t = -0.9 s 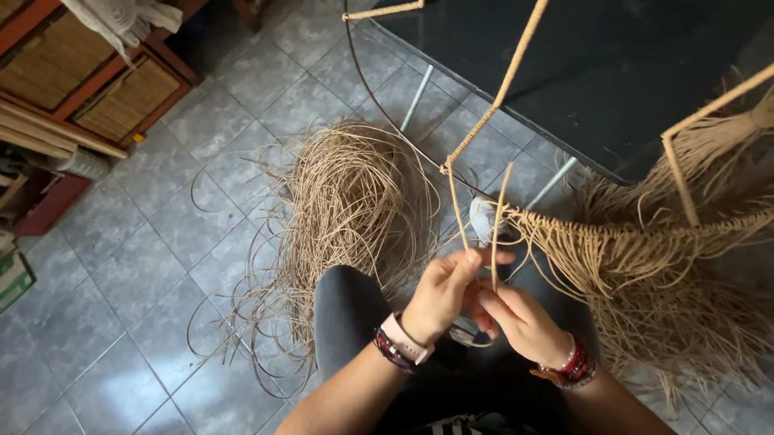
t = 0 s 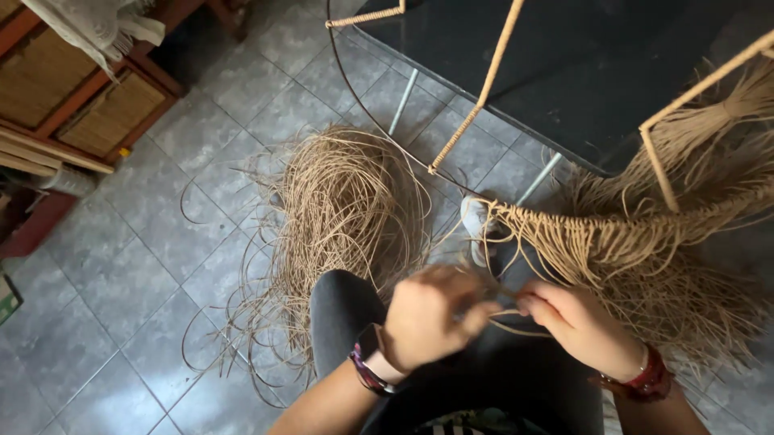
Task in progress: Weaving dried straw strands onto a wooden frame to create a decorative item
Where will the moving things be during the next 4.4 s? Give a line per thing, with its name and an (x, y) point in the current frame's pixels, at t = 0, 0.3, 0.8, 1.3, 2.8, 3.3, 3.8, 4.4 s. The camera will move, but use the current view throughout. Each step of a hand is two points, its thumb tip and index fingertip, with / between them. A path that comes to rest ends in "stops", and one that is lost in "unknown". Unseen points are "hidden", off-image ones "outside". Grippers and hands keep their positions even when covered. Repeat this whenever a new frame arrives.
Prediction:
long dried straw strand: (508, 309) (522, 300) (523, 307) (513, 292) (476, 260) (469, 167) (475, 209) (483, 222)
left hand: (498, 310)/(470, 304) (463, 299)/(461, 296) (487, 313)/(484, 310) (471, 301)/(460, 309) (449, 263)/(446, 252) (447, 224)/(462, 201) (466, 229)/(455, 235) (479, 219)/(479, 227)
right hand: (526, 305)/(521, 317) (563, 318)/(556, 324) (549, 321)/(551, 326) (535, 304)/(545, 310) (507, 274)/(495, 267) (490, 182)/(491, 171) (469, 210)/(485, 173) (477, 253)/(488, 260)

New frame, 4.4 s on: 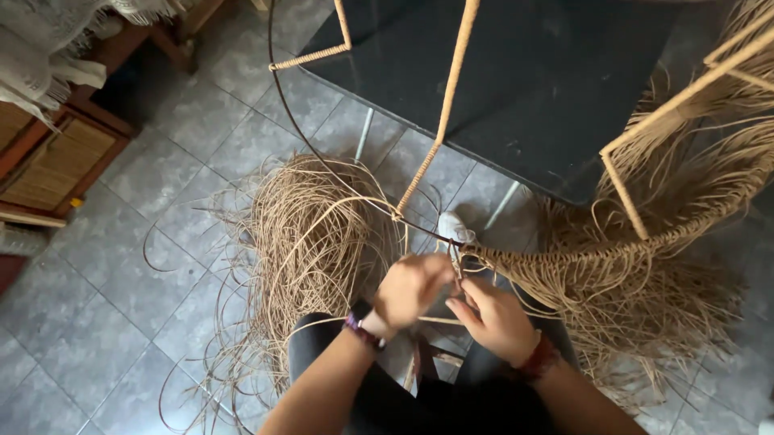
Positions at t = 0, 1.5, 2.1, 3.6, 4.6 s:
long dried straw strand: (457, 268) (452, 268) (459, 281) (460, 272) (458, 251)
left hand: (452, 270)/(453, 277) (470, 301)/(474, 311) (471, 343)/(469, 355) (449, 322)/(452, 285) (452, 186)/(451, 195)
right hand: (455, 299)/(467, 305) (460, 277)/(455, 280) (462, 282)/(455, 277) (465, 287)/(457, 284) (467, 293)/(458, 292)

